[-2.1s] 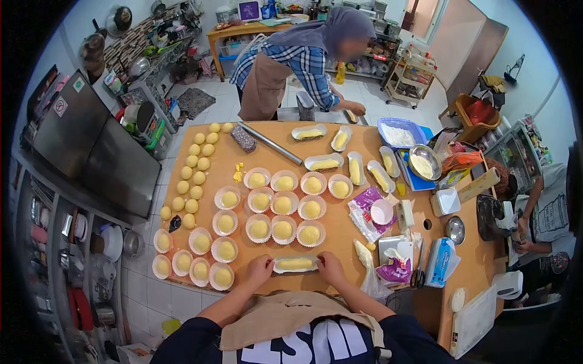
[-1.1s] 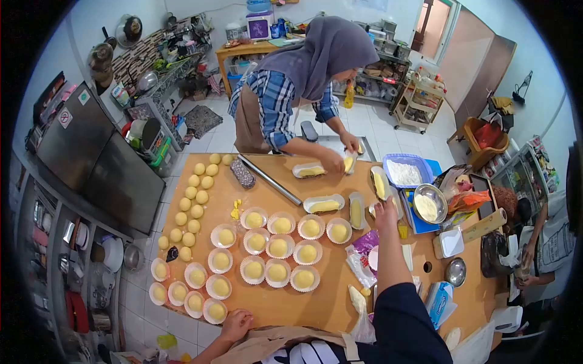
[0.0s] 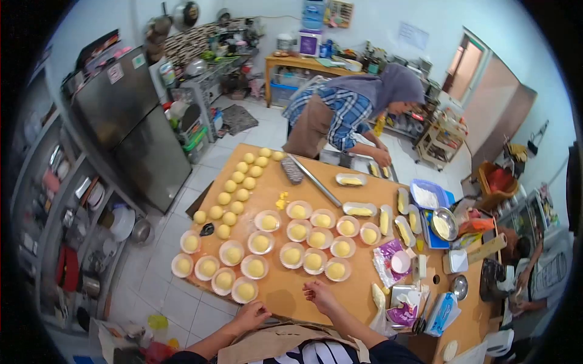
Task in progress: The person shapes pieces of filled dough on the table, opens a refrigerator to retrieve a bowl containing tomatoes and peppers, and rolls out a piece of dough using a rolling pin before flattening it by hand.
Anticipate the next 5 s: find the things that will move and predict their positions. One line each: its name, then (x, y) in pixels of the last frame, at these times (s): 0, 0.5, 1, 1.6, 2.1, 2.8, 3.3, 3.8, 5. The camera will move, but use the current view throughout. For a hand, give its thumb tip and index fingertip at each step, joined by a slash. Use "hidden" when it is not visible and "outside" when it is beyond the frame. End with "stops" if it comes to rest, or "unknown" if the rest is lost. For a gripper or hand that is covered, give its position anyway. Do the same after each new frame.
lower refrigerator door: (152, 162) (152, 162) (152, 162) (152, 162) (151, 157) (160, 148) (178, 134) (183, 128) (175, 119)
left hand: (271, 315)/(266, 312) (163, 332)/(161, 332) (126, 303)/(126, 301) (103, 214)/(103, 213) (112, 150)/(113, 155) (130, 162)/(133, 161) (131, 160)/(134, 160) (132, 163)/(134, 164) (136, 169)/(137, 169)
right hand: (308, 283)/(307, 285) (166, 299)/(168, 301) (132, 280)/(132, 281) (112, 205)/(112, 210) (138, 203)/(138, 206) (138, 148)/(147, 141) (172, 124)/(181, 111) (185, 113)/(193, 101) (186, 114)/(193, 102)

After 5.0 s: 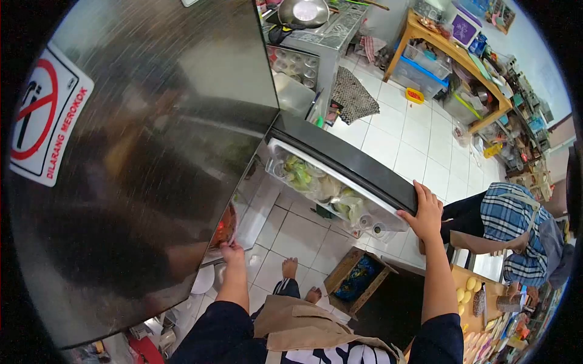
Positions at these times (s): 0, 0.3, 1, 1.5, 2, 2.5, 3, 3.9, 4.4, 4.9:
lower refrigerator door: (342, 185) (341, 183) (336, 178) (301, 197) (259, 230) stops
basket bowl with tomatoes and chili peppers: (223, 227) (226, 231) (262, 268) (274, 331) outside outside outside outside outside hidden
left hand: (223, 240)/(221, 234) (233, 253)/(230, 246) (252, 304)/(250, 297) (238, 362)/(238, 351) outside/(247, 363) outside outside outside outside outside
right hand: (399, 214)/(417, 181) (400, 213)/(417, 181) (391, 236)/(413, 204) (361, 328)/(379, 308) outside outside outside outside outside outside

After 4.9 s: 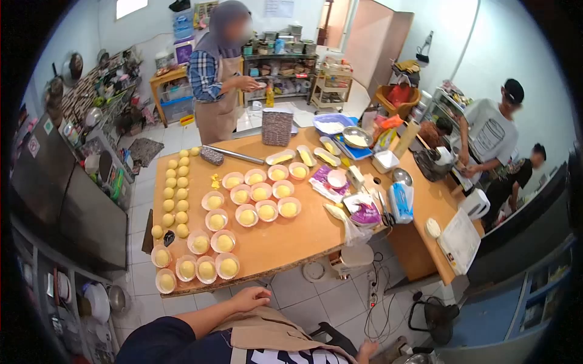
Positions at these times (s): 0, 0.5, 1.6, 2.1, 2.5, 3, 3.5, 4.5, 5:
plastic piping bag with cream filling: (340, 217) (340, 217) (324, 185) (329, 189) stops
left hand: (268, 301)/(269, 294) (265, 251)/(265, 247) (282, 251)/(279, 248) (278, 251)/(273, 248) (255, 271)/(250, 268) (214, 294)/(212, 290) (224, 292)/(225, 288) (232, 283)/(236, 285) (256, 249)/(257, 251)
right hand: (367, 339)/(375, 338) (318, 251)/(322, 244) (325, 193)/(327, 183) (326, 207)/(327, 203) (296, 224)/(296, 225) (290, 205)/(295, 208) (244, 243)/(247, 243) (300, 212)/(304, 214) (302, 200)/(302, 201)

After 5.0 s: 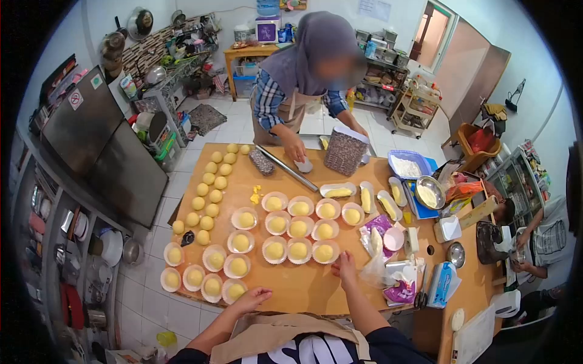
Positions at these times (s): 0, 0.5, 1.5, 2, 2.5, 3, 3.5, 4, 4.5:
piece of yellow dough: (179, 227) (179, 227) (179, 227) (179, 225) (252, 277) (307, 286) stops
steel rolling pin: (287, 168) (287, 168) (287, 168) (287, 168) (287, 168) (287, 168) (283, 167) (287, 175) (305, 291)
left hand: (269, 293)/(270, 291) (260, 254)/(265, 255) (177, 250)/(170, 232) (180, 231)/(178, 221) (250, 283)/(255, 270) (314, 300)/(310, 276) (314, 308)/(310, 286) (295, 304)/(287, 284) (272, 291)/(276, 274)
right hand: (342, 252)/(343, 250) (336, 249)/(338, 246) (243, 288)/(244, 274) (309, 325)/(320, 317) (323, 299)/(332, 289) (342, 262)/(345, 254) (310, 189)/(309, 184) (307, 196)/(311, 193) (343, 300)/(345, 292)

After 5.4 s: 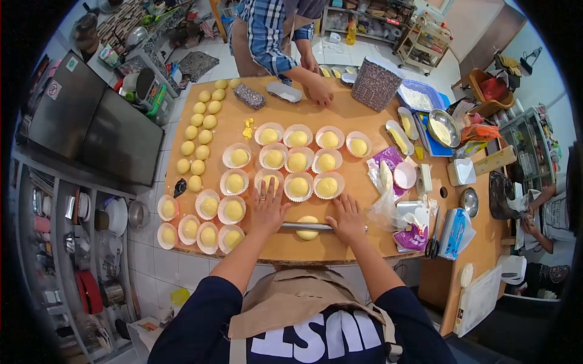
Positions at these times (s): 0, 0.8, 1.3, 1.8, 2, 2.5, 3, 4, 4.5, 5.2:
steel rolling pin: (312, 227) (312, 237) (312, 240) (312, 229) (312, 223) (314, 216) (313, 213) (311, 244) (311, 254) (309, 240)
left hand: (287, 204)/(280, 182) (285, 234)/(280, 212) unknown
right hand: (328, 217)/(338, 200) (331, 241)/(339, 222) (328, 240)/(337, 220) (330, 217)/(340, 196) (330, 204)/(341, 183) (334, 205)/(343, 186) (333, 213)/(341, 201) (330, 244)/(339, 225) (337, 263)/(337, 251) (329, 234)/(338, 215)

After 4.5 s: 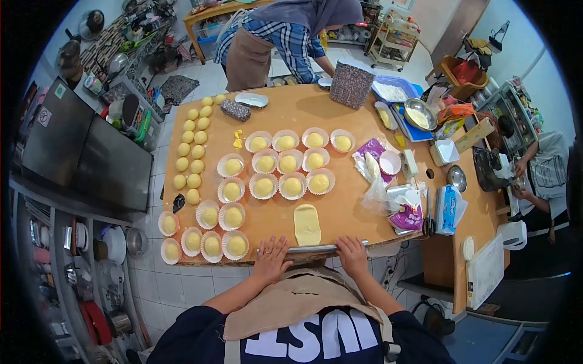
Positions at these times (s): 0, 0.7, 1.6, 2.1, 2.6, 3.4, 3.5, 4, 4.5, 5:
steel rolling pin: (313, 248) (309, 235) (313, 247) (316, 239) (312, 218) (310, 209) (310, 209) (317, 221) (304, 202) (309, 189)
left hand: (291, 263)/(286, 242) (284, 218)/(275, 198) (290, 262)/(285, 240) (290, 260)/(286, 238) (290, 221)/(276, 197) (292, 217)/(274, 194) (290, 217)/(275, 193) (284, 226)/(277, 213) (272, 252)/(258, 236) (269, 267)/(254, 253)
right hand: (340, 253)/(338, 241) (328, 225)/(333, 207) (340, 250)/(336, 237) (344, 240)/(339, 232) (333, 211)/(341, 190) (338, 212)/(337, 196) (341, 214)/(339, 202) (349, 226)/(348, 216) (337, 206)/(337, 197) (340, 197)/(344, 189)

